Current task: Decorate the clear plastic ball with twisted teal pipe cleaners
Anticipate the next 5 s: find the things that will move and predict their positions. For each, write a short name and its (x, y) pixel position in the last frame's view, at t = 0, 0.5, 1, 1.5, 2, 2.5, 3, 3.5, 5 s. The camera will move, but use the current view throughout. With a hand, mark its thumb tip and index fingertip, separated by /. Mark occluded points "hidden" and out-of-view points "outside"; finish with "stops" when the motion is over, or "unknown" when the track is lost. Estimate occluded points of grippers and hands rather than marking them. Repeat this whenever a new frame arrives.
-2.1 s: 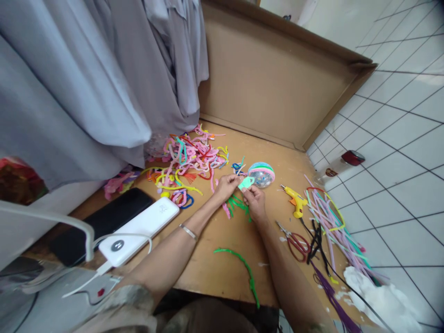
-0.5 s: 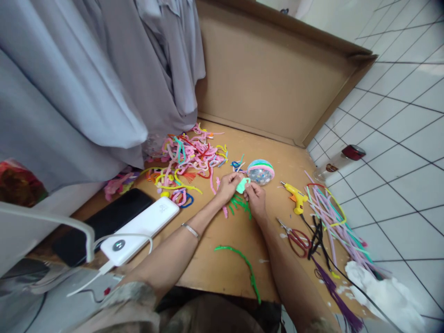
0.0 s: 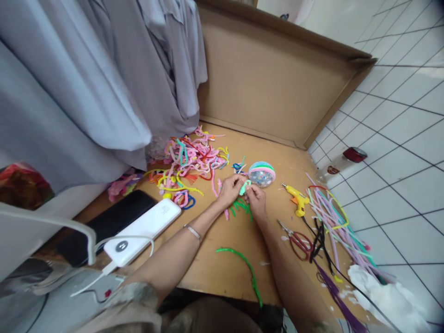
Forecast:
left hand: (245, 179)/(244, 186) (246, 181)/(247, 183) (245, 180)/(245, 186) (246, 181)/(246, 187) (245, 178)/(244, 186) (244, 181)/(246, 187) (244, 180)/(247, 185) (229, 167)/(230, 179) (214, 165)/(209, 157)

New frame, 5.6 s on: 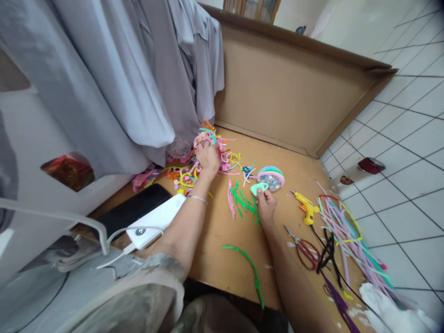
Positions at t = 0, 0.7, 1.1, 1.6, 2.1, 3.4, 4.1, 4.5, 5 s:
tangled bunch of mostly pink pipe cleaners: (209, 143) (208, 149) (210, 146) (215, 153) (214, 145) (215, 151) stops
left hand: (215, 149)/(218, 145) (231, 161)/(234, 156) (210, 155)/(190, 150) (224, 169)/(225, 163) (217, 154)/(220, 151) (256, 183)/(255, 192) (257, 181)/(258, 185) stops

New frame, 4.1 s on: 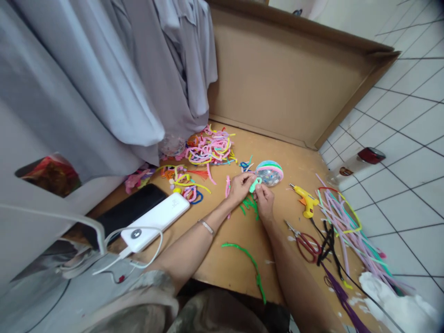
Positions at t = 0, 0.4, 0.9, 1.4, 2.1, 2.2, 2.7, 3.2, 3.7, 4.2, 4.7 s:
small mint-green pipe cleaner piece: (255, 184) (255, 186) (257, 186) (256, 185) (257, 182) (257, 182) (257, 184) (259, 187) (260, 186) (273, 190) (264, 188)
left hand: (255, 177)/(256, 181) (254, 178)/(254, 185) (257, 179)/(257, 184) (256, 179)/(255, 186) (256, 177)/(256, 183) (256, 177)/(255, 183) (256, 178)/(257, 180) (258, 180)/(257, 186) (259, 183)/(262, 182) (260, 190)/(264, 189) (265, 188)/(265, 191)
right hand: (257, 185)/(256, 196) (257, 185)/(256, 195) (259, 185)/(258, 194) (258, 185)/(257, 194) (261, 184)/(257, 192) (259, 185)/(257, 192) (259, 186)/(257, 192) (260, 188)/(260, 194) (262, 188)/(260, 196) (277, 193)/(273, 199) (266, 191)/(262, 198)

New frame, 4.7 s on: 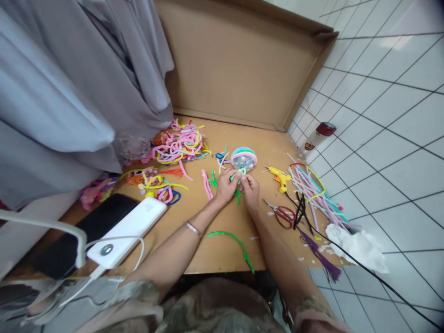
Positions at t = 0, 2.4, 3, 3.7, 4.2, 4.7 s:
tangled bunch of mostly pink pipe cleaners: (179, 142) (179, 142) (179, 142) (179, 141) (182, 119) (181, 140)

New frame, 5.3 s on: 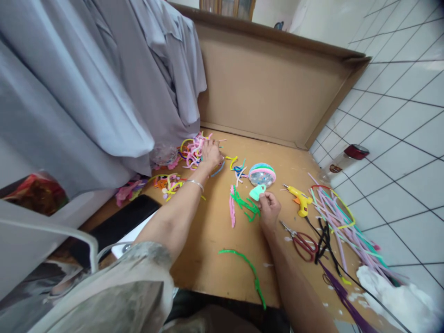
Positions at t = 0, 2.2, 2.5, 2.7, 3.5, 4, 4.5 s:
teal pipe cleaner: hidden (225, 147) (209, 156) (207, 178) stops
left hand: (219, 153)/(221, 143) (222, 153)/(224, 152) (216, 163)/(216, 154) (207, 156)/(188, 146) (228, 172)/(225, 167) (211, 165)/(213, 160) (239, 173)/(241, 173)

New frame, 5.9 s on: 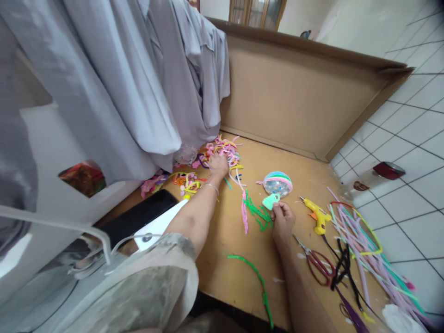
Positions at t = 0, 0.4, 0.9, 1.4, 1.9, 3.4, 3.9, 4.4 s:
tangled bunch of mostly pink pipe cleaners: (219, 154) (220, 142) (223, 152) stops
left hand: (226, 162)/(227, 157) (227, 149)/(227, 144) (246, 162)/(249, 159) (268, 192)/(271, 195) (278, 198)/(274, 206) (274, 197)/(271, 200) stops

